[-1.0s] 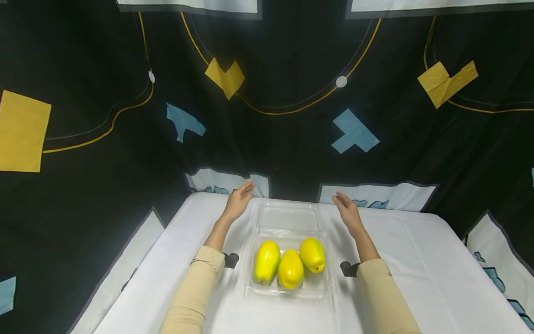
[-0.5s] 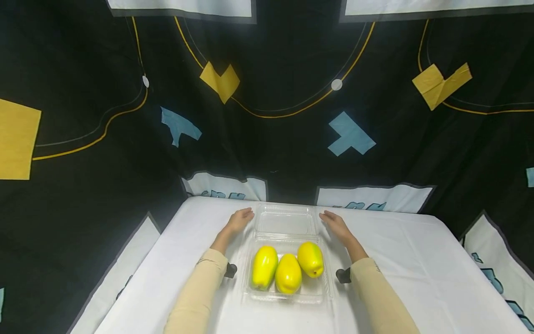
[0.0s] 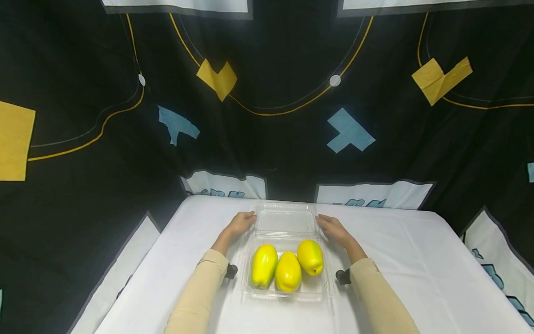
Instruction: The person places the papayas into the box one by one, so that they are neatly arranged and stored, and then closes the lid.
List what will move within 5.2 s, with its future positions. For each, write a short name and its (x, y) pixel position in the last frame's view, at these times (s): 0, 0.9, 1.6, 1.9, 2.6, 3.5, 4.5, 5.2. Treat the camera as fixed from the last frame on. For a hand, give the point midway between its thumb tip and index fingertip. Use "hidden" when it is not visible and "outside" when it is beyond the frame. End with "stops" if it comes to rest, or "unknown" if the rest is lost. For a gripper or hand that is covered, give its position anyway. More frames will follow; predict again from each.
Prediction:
clear plastic clamshell box: (287, 250) (287, 248) (286, 251) (287, 255) (287, 264) stops
left hand: (249, 213) (245, 183) (241, 191) (239, 205) (237, 246) (238, 272) stops
right hand: (310, 216) (315, 193) (319, 194) (322, 209) (324, 251) (320, 276) stops

